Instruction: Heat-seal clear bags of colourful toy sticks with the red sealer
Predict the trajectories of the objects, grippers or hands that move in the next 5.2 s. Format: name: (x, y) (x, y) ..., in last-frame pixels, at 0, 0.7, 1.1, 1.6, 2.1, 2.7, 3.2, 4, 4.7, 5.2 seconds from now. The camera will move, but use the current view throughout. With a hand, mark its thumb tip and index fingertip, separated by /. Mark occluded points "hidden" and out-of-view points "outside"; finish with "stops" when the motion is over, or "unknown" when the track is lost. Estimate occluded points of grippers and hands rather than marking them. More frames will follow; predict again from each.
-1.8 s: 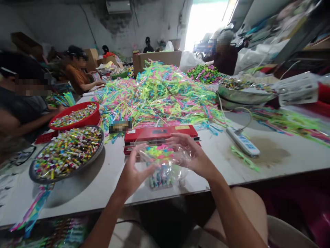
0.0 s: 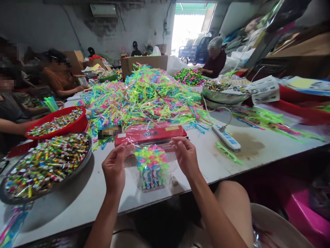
clear bag of colourful toy sticks: (152, 165) (168, 199) (165, 190) (164, 188) (161, 187) (162, 188) (158, 182) (155, 178) stops
left hand: (124, 147)/(126, 144) (129, 188)/(132, 187) (141, 156)/(141, 158) (142, 157)/(141, 164) (136, 155)/(138, 162) (142, 163)/(142, 171) (140, 156)/(140, 164) (138, 141)/(134, 141) (139, 140)/(138, 142) (139, 136)/(138, 139)
right hand: (177, 141)/(172, 140) (204, 174)/(205, 179) (174, 150)/(174, 151) (175, 149)/(175, 158) (173, 150)/(173, 158) (174, 153)/(174, 160) (172, 148)/(173, 154) (166, 138)/(167, 141) (151, 139)/(150, 139) (162, 138)/(163, 140)

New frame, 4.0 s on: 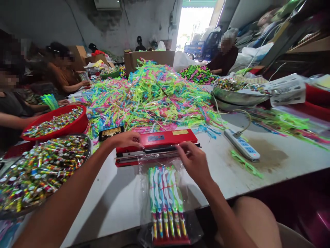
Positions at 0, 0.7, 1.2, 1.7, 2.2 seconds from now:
left hand: (142, 147)/(138, 147) (143, 146)/(142, 147) (144, 143)/(142, 145) (146, 140)/(142, 143) (147, 141)/(141, 142)
right hand: (176, 146)/(176, 149) (157, 144)/(155, 144) (170, 145)/(171, 147) (170, 136)/(178, 141) (171, 136)/(177, 141)

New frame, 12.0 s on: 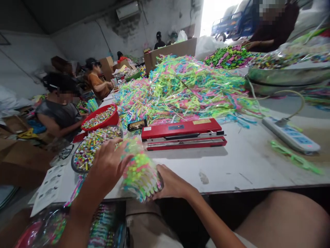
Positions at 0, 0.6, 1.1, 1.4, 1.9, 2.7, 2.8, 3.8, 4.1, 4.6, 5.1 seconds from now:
clear bag of colourful toy sticks: (141, 175) (181, 166) (175, 167) (171, 165) (172, 164) (176, 161) (177, 162) (191, 179) (190, 178) (187, 173) (186, 171)
left hand: (129, 156)/(128, 146) (180, 177)/(168, 153) (151, 148)/(153, 148) (146, 141)/(144, 134) (154, 148)/(156, 146) (158, 155)/(157, 152) (156, 153)/(155, 152) (166, 146)/(167, 149) (166, 147)/(166, 152) (165, 145)/(166, 151) (165, 147)/(166, 154)
right hand: (153, 202)/(149, 170) (195, 187)/(194, 151) (197, 137)/(192, 142) (206, 134)/(199, 129) (206, 137)/(205, 138) (189, 148)/(184, 143) (193, 142)/(188, 143) (201, 142)/(198, 152) (199, 144)/(197, 153) (199, 144)/(197, 151) (198, 144)/(197, 150)

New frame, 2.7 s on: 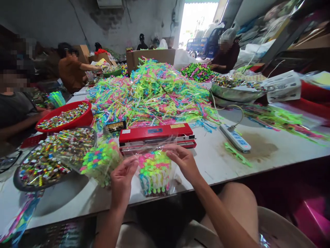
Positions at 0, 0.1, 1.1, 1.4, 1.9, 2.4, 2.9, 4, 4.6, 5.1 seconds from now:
clear bag of colourful toy sticks: (155, 171) (156, 172) (169, 182) (168, 179) (164, 174) (163, 173) (162, 167) (159, 170) stops
left hand: (137, 163)/(136, 159) (134, 160)/(134, 159) (146, 151)/(146, 154) (146, 152)/(145, 157) (144, 150)/(145, 156) (144, 152)/(145, 159) (143, 148)/(145, 155) (143, 139)/(142, 139) (141, 141)/(142, 144) (141, 131)/(141, 133)
right hand: (167, 154)/(163, 148) (170, 148)/(166, 149) (177, 146)/(175, 155) (175, 148)/(173, 156) (175, 148)/(174, 154) (174, 148)/(174, 154) (176, 147)/(175, 149) (161, 131)/(161, 134) (151, 139)/(151, 142) (152, 134)/(154, 138)

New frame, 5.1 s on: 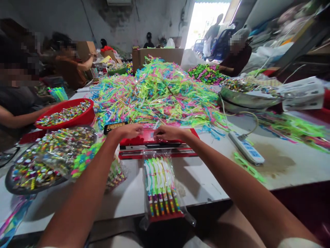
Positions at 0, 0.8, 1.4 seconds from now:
left hand: (143, 134)/(143, 136) (143, 143)/(141, 144) (146, 138)/(146, 141)
right hand: (156, 138)/(157, 142) (168, 140)/(171, 143) (165, 141)/(170, 143)

